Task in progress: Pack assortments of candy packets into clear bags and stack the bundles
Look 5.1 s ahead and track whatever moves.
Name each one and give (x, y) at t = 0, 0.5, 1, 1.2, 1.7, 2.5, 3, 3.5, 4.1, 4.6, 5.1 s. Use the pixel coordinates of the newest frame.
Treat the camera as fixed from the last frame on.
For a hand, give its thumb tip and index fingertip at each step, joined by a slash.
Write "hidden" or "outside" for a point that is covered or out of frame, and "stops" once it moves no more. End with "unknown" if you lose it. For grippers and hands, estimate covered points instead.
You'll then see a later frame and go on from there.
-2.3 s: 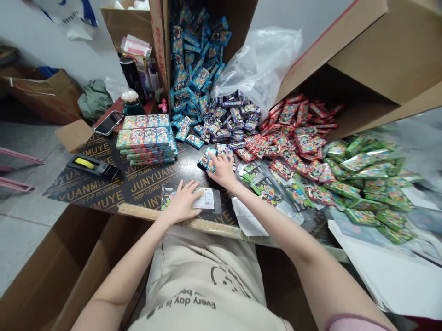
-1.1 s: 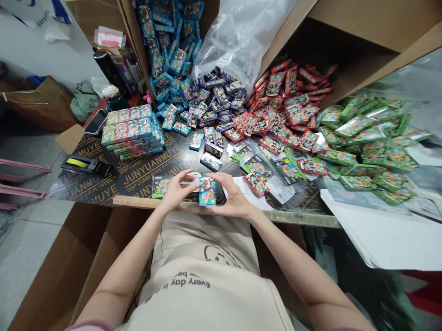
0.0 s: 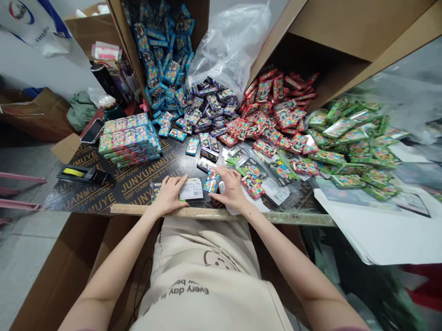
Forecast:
clear bag with printed card: (181, 189) (179, 193) (184, 194) (185, 192) (173, 182) (164, 189) (176, 183) (181, 182) (189, 186) (188, 184) (175, 182)
blue candy packet: (212, 182) (209, 194) (209, 192) (208, 192) hidden hidden hidden hidden hidden hidden hidden
purple candy packet: (206, 165) (206, 165) (206, 165) (206, 165) (208, 166) (199, 190) (203, 184) (209, 185) (209, 188) hidden hidden
red candy packet: hidden hidden hidden hidden hidden hidden hidden hidden (234, 130) (238, 125) (208, 155)
left hand: (186, 203)/(186, 175) (181, 207)/(184, 174) (186, 211)/(185, 173) (187, 206)/(185, 171) (180, 197)/(179, 168) (197, 182)/(186, 164) (185, 196)/(182, 164) (187, 196)/(178, 159) (191, 202)/(186, 164) (194, 196)/(194, 168) (203, 178)/(199, 166)
right hand: (209, 192)/(212, 168) (210, 206)/(207, 176) (208, 205)/(206, 176) (205, 208)/(208, 171) (208, 174)/(212, 154) (202, 200)/(199, 170) (207, 194)/(204, 170) (211, 198)/(210, 165) (206, 203)/(206, 167) (223, 151)/(231, 127) (206, 169)/(208, 137)

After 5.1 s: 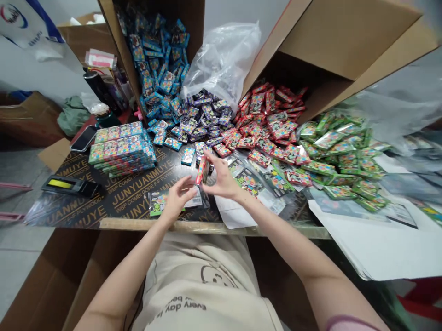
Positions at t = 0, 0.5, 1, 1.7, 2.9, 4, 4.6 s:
clear bag with printed card: (173, 200) (173, 200) (180, 202) (184, 209) (195, 204) (186, 201) (195, 187)
red candy packet: (203, 170) (189, 196) (211, 195) (211, 209) hidden hidden hidden
green candy packet: hidden (320, 172) (320, 172) (320, 172) (305, 166) (219, 191) (192, 167)
left hand: (198, 192)/(194, 179) (191, 191)/(181, 178) (193, 211)/(188, 183) (181, 222)/(187, 186) (199, 204)/(196, 190) (186, 212)/(187, 181) (195, 183)/(182, 168)
right hand: (202, 182)/(204, 150) (200, 220)/(201, 203) (207, 204)/(209, 182) (207, 224)/(206, 189) (297, 176)/(310, 162) (214, 202)/(214, 177) (221, 167)/(215, 157)

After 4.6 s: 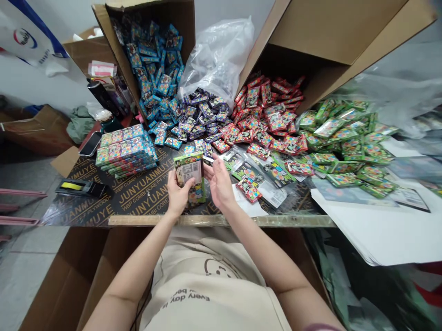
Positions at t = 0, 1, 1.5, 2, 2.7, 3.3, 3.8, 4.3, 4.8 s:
clear bag with printed card: (191, 177) (206, 191) (208, 190) (210, 192) (209, 193) (207, 194) (207, 194) (183, 192) (172, 199)
green candy packet: (188, 160) (205, 174) (208, 173) hidden hidden hidden hidden hidden hidden
left hand: (194, 177)/(181, 163) (199, 177)/(198, 178) (203, 174)/(203, 173) (204, 177)/(213, 175) (204, 178)/(216, 174) (200, 182)/(205, 183) (209, 177)/(205, 182) (173, 182)/(170, 176) (190, 207)/(192, 192)
right hand: (217, 159)/(212, 151) (217, 169)/(214, 168) (213, 168)/(216, 170) (224, 179)/(220, 174) (227, 181)/(228, 184) (206, 177)/(210, 177) (205, 175)/(209, 175) (220, 187)/(220, 185) (221, 192)/(219, 196)

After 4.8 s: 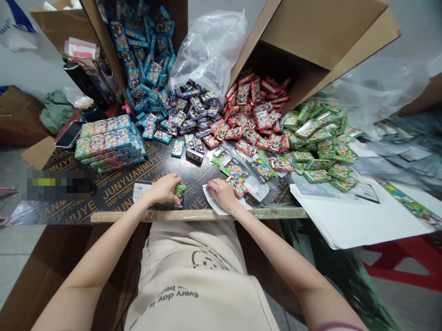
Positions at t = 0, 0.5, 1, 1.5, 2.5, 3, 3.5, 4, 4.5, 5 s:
clear bag with printed card: (160, 194) (183, 188) (184, 190) (182, 190) (180, 183) (124, 173) stops
stack of bagged candy bundles: (109, 143) (109, 143) (109, 143) (109, 143) (109, 143) (109, 143) (109, 143) (109, 143) (114, 140) (125, 136)
bunch of empty clear bags: (261, 166) (261, 166) (261, 166) (261, 166) (261, 166) (261, 166) (255, 165) (254, 160) (234, 167) (234, 167)
left hand: (178, 202)/(181, 187) (179, 175)/(181, 166) (183, 178)/(187, 176) (182, 179)/(180, 181) (180, 187)/(178, 183) (126, 186)/(131, 172) (128, 178)/(132, 169) (90, 163)/(93, 162) (81, 131)/(106, 136) (95, 132)/(114, 133)
right hand: (209, 186)/(207, 191) (199, 173)/(202, 155) (198, 177)/(191, 173) (178, 173)/(189, 176) (209, 167)/(206, 160) (229, 184)/(232, 176) (248, 170)/(256, 163) (268, 169)/(267, 164) (188, 182)/(188, 166) (131, 160)/(136, 133)

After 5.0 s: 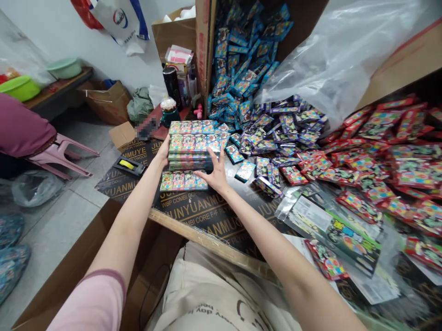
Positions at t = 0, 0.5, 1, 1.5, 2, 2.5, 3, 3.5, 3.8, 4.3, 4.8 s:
clear bag with printed card: (184, 181) (188, 180) (187, 169) (184, 167) stops
stack of bagged candy bundles: (195, 144) (193, 143) (192, 135) stops
bunch of empty clear bags: (333, 232) (333, 232) (333, 232) (337, 231) (333, 231) (352, 254) stops
clear bag with printed card: hidden hidden hidden hidden (311, 222) (261, 279) (246, 294) (234, 244) (264, 276) (251, 287) (254, 270)
left hand: (170, 133)/(183, 137) (186, 188)/(167, 161) (186, 178)/(172, 151) (189, 185)/(184, 167) (246, 242)/(264, 231) (252, 252)/(276, 245) (224, 253)/(272, 270) (241, 272)/(257, 248) (259, 303)/(270, 269) (262, 294)/(262, 275) (251, 260)/(234, 269)
right hand: (194, 171)/(209, 145) (197, 184)/(217, 152) (188, 181)/(201, 152) (294, 221)/(311, 193) (329, 239)/(330, 239) (298, 279)/(286, 259) (307, 267)/(316, 270) (258, 273)/(263, 276) (275, 276)/(288, 267) (263, 276)/(263, 244) (263, 264)/(257, 248)

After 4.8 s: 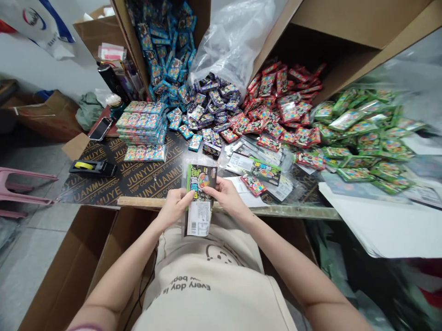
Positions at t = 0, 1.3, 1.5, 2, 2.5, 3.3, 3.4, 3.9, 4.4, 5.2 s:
clear bag with printed card: (200, 197) (203, 177) (202, 177) (202, 180) (186, 172) (163, 183) (159, 184) (153, 180) (156, 178) (165, 179)
blue candy packet: (195, 143) (195, 143) (195, 143) (195, 143) (195, 143) (194, 156) (198, 160) (200, 156) (200, 160) (193, 174)
left hand: (196, 191)/(190, 205) (196, 167)/(195, 161) (197, 168)/(195, 163) (195, 175)/(198, 174) (168, 162)/(168, 158) (185, 190)/(190, 170) (182, 189)/(187, 169) (176, 181)/(177, 163) (178, 182)/(180, 165) (187, 186)/(182, 155)
right hand: (201, 188)/(201, 183) (210, 157)/(210, 155) (213, 165)/(210, 165) (213, 173)/(208, 168) (217, 157)/(225, 130) (189, 157)/(188, 153) (194, 155)/(195, 160) (198, 162)/(198, 146) (196, 168)/(196, 148) (196, 184)/(183, 160)

